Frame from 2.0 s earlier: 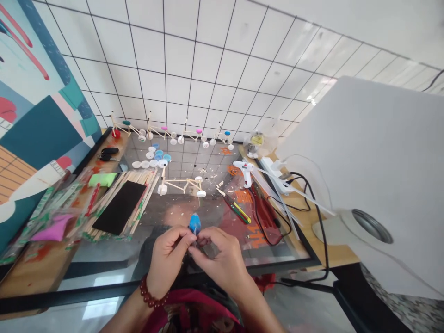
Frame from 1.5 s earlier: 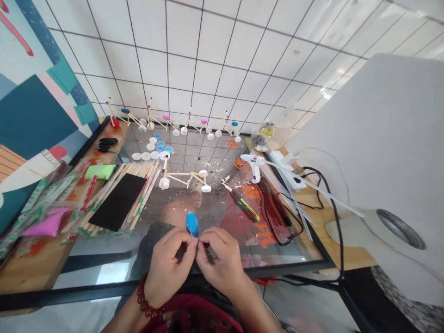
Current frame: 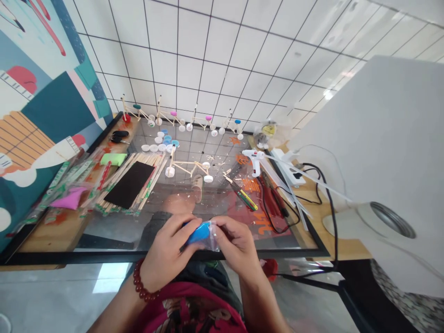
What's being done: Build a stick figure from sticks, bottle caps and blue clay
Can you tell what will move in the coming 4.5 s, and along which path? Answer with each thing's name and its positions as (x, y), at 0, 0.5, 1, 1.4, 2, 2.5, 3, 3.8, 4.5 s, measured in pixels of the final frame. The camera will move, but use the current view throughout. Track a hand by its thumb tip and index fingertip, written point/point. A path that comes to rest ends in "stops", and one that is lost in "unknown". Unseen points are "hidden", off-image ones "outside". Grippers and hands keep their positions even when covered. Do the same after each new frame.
plastic bag of blue clay: (202, 234) (194, 229) (196, 233) (199, 231) (197, 233) (194, 233) (183, 226) (189, 225) (185, 220)
small lump of blue clay: hidden hidden hidden hidden (205, 237) (212, 221) (240, 234) (217, 219) (210, 222)
left hand: (198, 236)/(204, 222) (189, 227)/(194, 224) (181, 230)/(196, 232) (192, 235)/(199, 239) (191, 227)/(192, 241) (190, 224)/(185, 243) (182, 216)/(182, 230) (186, 217)/(190, 228) (180, 218)/(189, 217)
right hand: (210, 224)/(206, 231) (208, 226)/(207, 229) (199, 239)/(195, 226) (204, 237)/(198, 225) (199, 235)/(196, 233) (205, 219)/(207, 220) (233, 225)/(241, 220) (213, 218)/(213, 216) (207, 218)/(207, 217)

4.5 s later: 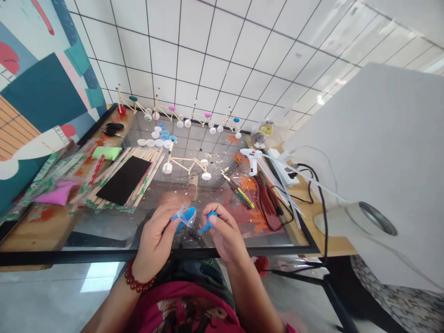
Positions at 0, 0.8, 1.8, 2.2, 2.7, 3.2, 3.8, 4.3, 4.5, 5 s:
plastic bag of blue clay: (185, 218) (173, 213) (172, 215) (172, 215) (181, 213) (181, 205) (186, 207) (187, 208) (187, 212) (177, 220)
small lump of blue clay: (210, 220) (201, 211) (196, 234) (243, 202) (201, 206) (196, 216) (202, 212) (204, 213) (207, 214) (204, 221)
left hand: (178, 216)/(188, 214) (169, 216)/(175, 200) (190, 231)/(197, 233) (190, 265)/(185, 273) (181, 201)/(187, 202) (170, 208)/(179, 201) (183, 207)/(184, 203) (186, 213)/(186, 212) (187, 220)/(189, 201) (183, 219)/(175, 220)
right hand: (207, 216)/(206, 215) (201, 211)/(200, 203) (190, 244)/(186, 221) (236, 207)/(233, 203) (188, 203)/(187, 211) (185, 212)/(183, 218) (191, 206)/(189, 212) (191, 208)/(190, 213) (193, 207)/(192, 212) (184, 217)/(185, 219)

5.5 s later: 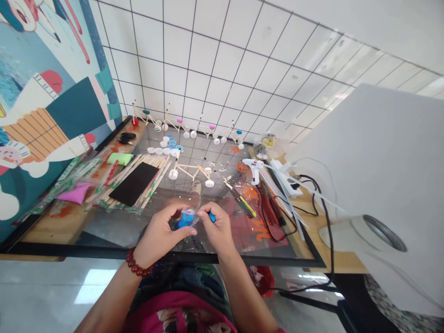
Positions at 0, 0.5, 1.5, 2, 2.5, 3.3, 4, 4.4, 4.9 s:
plastic bag of blue clay: (187, 219) (186, 223) (180, 220) (185, 213) (185, 204) stops
small lump of blue clay: (212, 217) (210, 221) (209, 222) (210, 216) (215, 218) (200, 234) (213, 210) (218, 209) (212, 214)
plastic bag of pink clay: (74, 193) (74, 193) (81, 189) (67, 176) (159, 208) (185, 227) (86, 171) (96, 180) (93, 180)
left hand: (192, 222)/(190, 216) (188, 211)/(191, 216) (75, 196)/(77, 191) (67, 185)/(52, 181) (165, 207)/(163, 208) (183, 230)/(185, 240) (79, 175)/(72, 166) (110, 182)/(107, 174) (186, 208)/(188, 195)
right hand: (198, 210)/(198, 219) (196, 214)/(196, 223) (195, 213)/(194, 224) (197, 206)/(195, 204) (202, 209)/(202, 201) (194, 221)/(192, 230) (205, 211)/(207, 203) (211, 211)/(214, 205) (201, 212)/(204, 206)

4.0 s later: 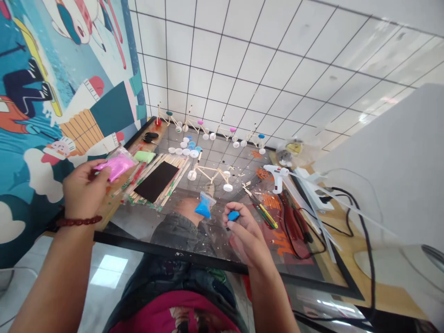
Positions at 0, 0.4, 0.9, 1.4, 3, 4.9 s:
plastic bag of blue clay: (205, 206) (205, 206) (206, 205) (212, 216) (113, 164) (113, 164)
plastic bag of pink clay: (117, 166) (125, 175) (121, 175) stops
left hand: (110, 169)/(105, 160) (137, 178)/(134, 170) (203, 210)/(205, 197) (215, 218)/(212, 222) (198, 233)/(202, 214) (377, 202)/(377, 131)
right hand: (225, 215)/(227, 207) (231, 216)/(234, 211) (219, 216)/(222, 210) (221, 210)/(218, 216) (187, 254)/(190, 236) unknown

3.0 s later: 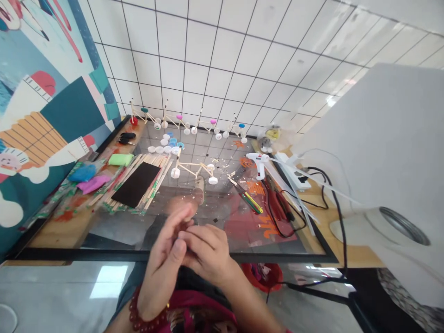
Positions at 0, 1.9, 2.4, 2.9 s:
left hand: (181, 234)/(186, 213) (328, 184)/(330, 110) (267, 166)/(264, 127) (209, 111)/(243, 99)

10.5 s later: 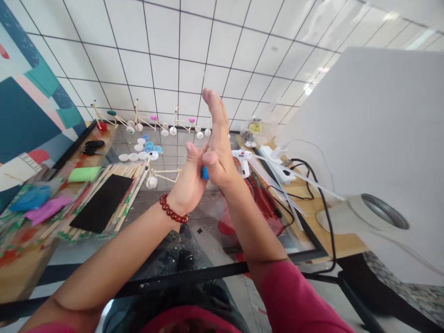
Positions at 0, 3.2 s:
small lump of blue clay: (205, 172) (190, 166)
left hand: (181, 142)/(220, 133) (174, 128)/(209, 135)
right hand: (162, 159)/(184, 91) (190, 155)/(180, 127)

